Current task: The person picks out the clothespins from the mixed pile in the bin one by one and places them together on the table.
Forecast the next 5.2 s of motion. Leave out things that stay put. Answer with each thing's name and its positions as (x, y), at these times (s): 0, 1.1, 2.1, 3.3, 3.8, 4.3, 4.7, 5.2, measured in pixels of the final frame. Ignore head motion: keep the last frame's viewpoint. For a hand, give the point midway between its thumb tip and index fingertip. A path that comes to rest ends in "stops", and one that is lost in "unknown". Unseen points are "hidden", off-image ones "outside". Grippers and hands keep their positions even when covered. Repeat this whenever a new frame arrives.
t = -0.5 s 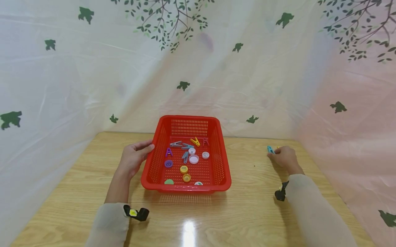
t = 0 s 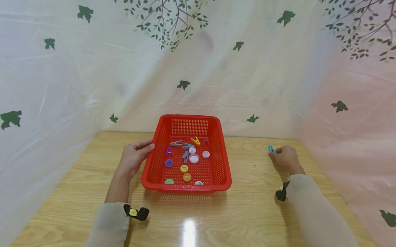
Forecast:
right hand: (273, 154) (275, 146) (262, 130) (236, 111) (219, 108) (205, 112) (196, 117) (191, 124)

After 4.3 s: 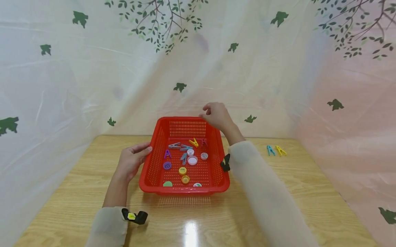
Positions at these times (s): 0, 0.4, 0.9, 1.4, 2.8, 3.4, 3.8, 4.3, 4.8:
red clothespin: (204, 143) (204, 143) (204, 143) hidden hidden hidden hidden (189, 148) (189, 150)
yellow clothespin: (194, 143) (194, 143) (194, 143) (194, 143) (193, 145) (186, 150) (183, 154) stops
right hand: (202, 113) (193, 119) (188, 126) (189, 131) (188, 150) (186, 153) (183, 152) (187, 145) (190, 148)

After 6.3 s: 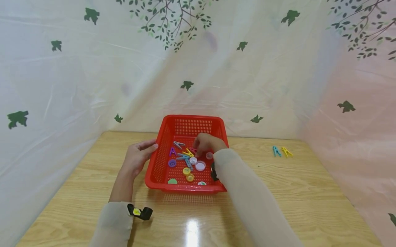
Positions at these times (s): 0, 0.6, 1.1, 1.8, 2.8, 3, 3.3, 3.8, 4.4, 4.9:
red clothespin: (194, 150) (194, 149) (192, 146) (190, 140) (191, 132) (191, 129) (191, 126) (196, 120) (204, 118) (215, 118)
right hand: (194, 151) (195, 152) (194, 148) (192, 143) (192, 135) (192, 132) (193, 128) (197, 123) (206, 121) (216, 121)

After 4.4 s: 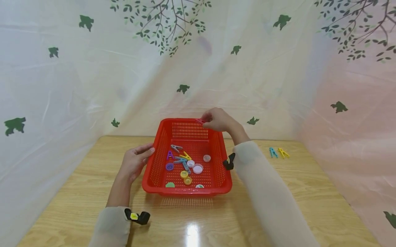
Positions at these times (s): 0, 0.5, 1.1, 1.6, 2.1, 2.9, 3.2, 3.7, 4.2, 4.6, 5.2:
red clothespin: (200, 121) (211, 121) (225, 125) (234, 130) (243, 135) (254, 143) (256, 147) (257, 150) stops
right hand: (202, 124) (212, 123) (226, 128) (235, 132) (244, 138) (255, 146) (257, 149) (258, 152) (260, 153) stops

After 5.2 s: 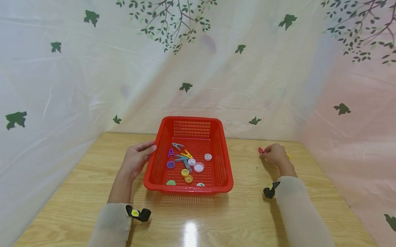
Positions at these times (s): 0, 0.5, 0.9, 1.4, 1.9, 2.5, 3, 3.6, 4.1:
right hand: (263, 154) (263, 150) (257, 144) (246, 141) (234, 136) (217, 140) (206, 145) (195, 155) (191, 166)

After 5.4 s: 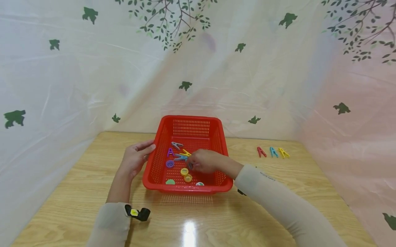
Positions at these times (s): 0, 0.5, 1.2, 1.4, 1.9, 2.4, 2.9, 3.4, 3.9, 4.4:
light blue clothespin: (189, 164) (192, 161) (192, 161) (192, 162) (189, 162) (187, 162) (187, 160) (186, 157) (188, 151) (192, 145)
right hand: (190, 168) (194, 166) (194, 166) (194, 166) (193, 165) (192, 164) (192, 162) (193, 160) (193, 156) (198, 149)

